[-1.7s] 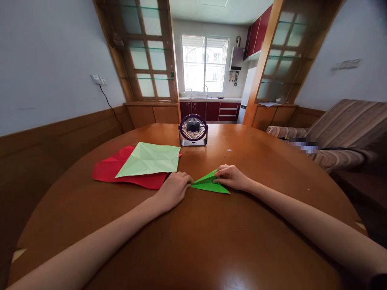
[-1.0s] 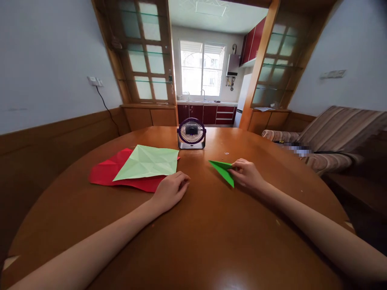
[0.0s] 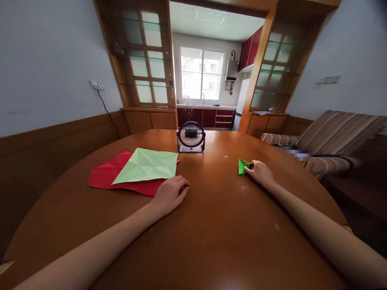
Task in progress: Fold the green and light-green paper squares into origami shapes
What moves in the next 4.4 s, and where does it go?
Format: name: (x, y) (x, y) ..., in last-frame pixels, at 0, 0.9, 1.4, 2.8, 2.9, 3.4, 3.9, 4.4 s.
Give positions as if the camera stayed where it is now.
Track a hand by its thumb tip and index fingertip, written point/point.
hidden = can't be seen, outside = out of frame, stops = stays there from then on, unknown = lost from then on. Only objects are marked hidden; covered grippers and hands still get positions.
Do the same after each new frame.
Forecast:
light-green paper square: (149, 166) (148, 165) (154, 168) (196, 164) (195, 168) (194, 186) (194, 189) (195, 189)
left hand: (187, 187)/(189, 189) (171, 179)/(169, 163) (169, 178)/(176, 174) (173, 162)/(171, 168) (174, 166)/(171, 169) (175, 180)/(179, 163) (196, 199)/(190, 178) (197, 202)/(188, 178)
right hand: (245, 167)/(250, 168) (201, 181)/(199, 178) (203, 179)/(197, 169) (224, 150)/(225, 149) (220, 156)/(223, 152) (216, 176)/(208, 167) (202, 182)/(198, 179) (185, 173)/(186, 164)

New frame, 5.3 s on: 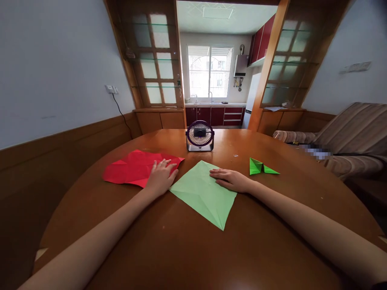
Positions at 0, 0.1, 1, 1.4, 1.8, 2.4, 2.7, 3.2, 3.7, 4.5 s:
light-green paper square: (204, 191) (203, 191) (212, 185) (209, 180) (212, 177) (213, 176) stops
left hand: (177, 170)/(176, 167) (175, 171)/(174, 168) (214, 209)/(216, 193) (204, 198)/(203, 185) (206, 199)/(208, 196) (203, 195)/(203, 198) (202, 194)/(203, 195) (205, 191)/(202, 195) (206, 193)/(198, 197) (205, 194)/(196, 194)
right hand: (217, 182)/(208, 176) (217, 183)/(208, 176) (224, 183)/(222, 174) (228, 194)/(220, 182) (228, 200)/(220, 185) (239, 193)/(231, 192) (238, 183)/(237, 187) (235, 173)/(238, 179) (234, 174)/(235, 175) (232, 175)/(234, 174)

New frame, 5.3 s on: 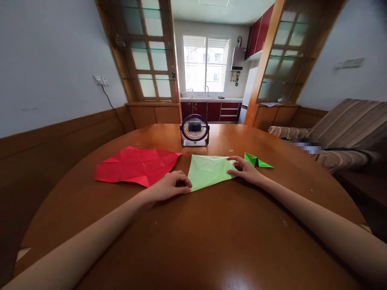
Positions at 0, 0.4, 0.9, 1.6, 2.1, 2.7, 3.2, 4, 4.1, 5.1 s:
left hand: (193, 190)/(192, 189) (206, 190)/(205, 189) (206, 187)/(201, 190) (200, 186)/(199, 183) (196, 195)/(205, 192) (215, 200)/(217, 187) (221, 197)/(223, 184) (190, 195)/(187, 205) (187, 196)/(184, 207) (207, 205)/(206, 189)
right hand: (227, 172)/(226, 162) (231, 185)/(225, 177) (226, 176)/(227, 175) (225, 176)/(226, 158) (227, 174)/(227, 155) (230, 172)/(226, 156) (232, 171)/(228, 156) (232, 172)/(228, 158) stops

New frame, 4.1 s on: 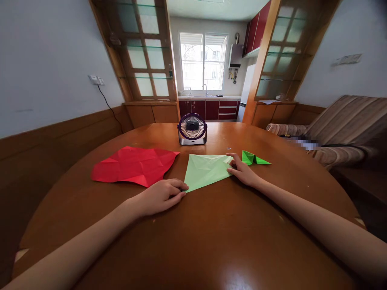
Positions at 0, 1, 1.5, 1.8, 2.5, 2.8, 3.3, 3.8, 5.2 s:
light-green paper square: (206, 170) (206, 169) (206, 169) (207, 169) (206, 169) (205, 170) (203, 171) (207, 172) (201, 195)
left hand: (184, 194)/(182, 205) (204, 203)/(203, 187) (202, 197)/(196, 194) (206, 201)/(207, 188) (198, 193)/(189, 201) (184, 193)/(170, 205) (189, 170)/(187, 161) (193, 168)/(189, 155) (199, 183)/(202, 176)
right hand: (229, 169)/(225, 156) (229, 170)/(224, 157) (229, 169)/(224, 157) (228, 170)/(224, 157) (229, 170)/(224, 157) (229, 170)/(224, 157) (228, 172)/(223, 167) (233, 167)/(226, 181) (213, 173)/(208, 164)

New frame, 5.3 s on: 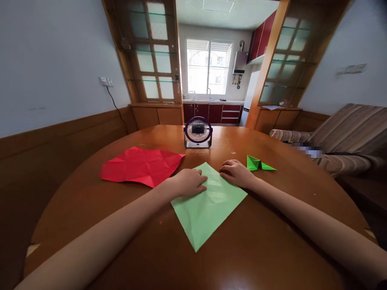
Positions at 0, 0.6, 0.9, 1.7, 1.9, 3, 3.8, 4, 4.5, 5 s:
left hand: (206, 188)/(205, 182) (209, 187)/(212, 179) (210, 186)/(213, 178) (198, 180)/(199, 169) (199, 181)/(204, 170) (202, 186)/(204, 175) (202, 184)/(196, 170) (202, 183)/(193, 169) (202, 184)/(193, 168) (202, 191)/(208, 178)
right hand: (220, 174)/(218, 173) (221, 175)/(223, 176) (226, 178)/(229, 177) (230, 190)/(218, 185) (229, 193)/(215, 187) (224, 212)/(209, 196) (224, 211)/(210, 199) stops

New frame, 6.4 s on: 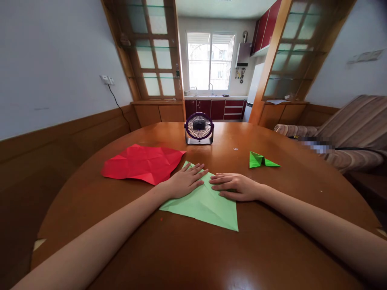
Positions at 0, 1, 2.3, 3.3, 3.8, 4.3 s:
left hand: (204, 182)/(209, 171) (204, 176)/(208, 170) (204, 176)/(199, 160) (208, 180)/(204, 165) (203, 173)/(195, 162) (201, 172)/(193, 160)
right hand: (222, 197)/(210, 190) (224, 200)/(211, 194) (224, 199)/(212, 194) (224, 198)/(212, 194) (224, 199)/(212, 193) (225, 204)/(211, 190)

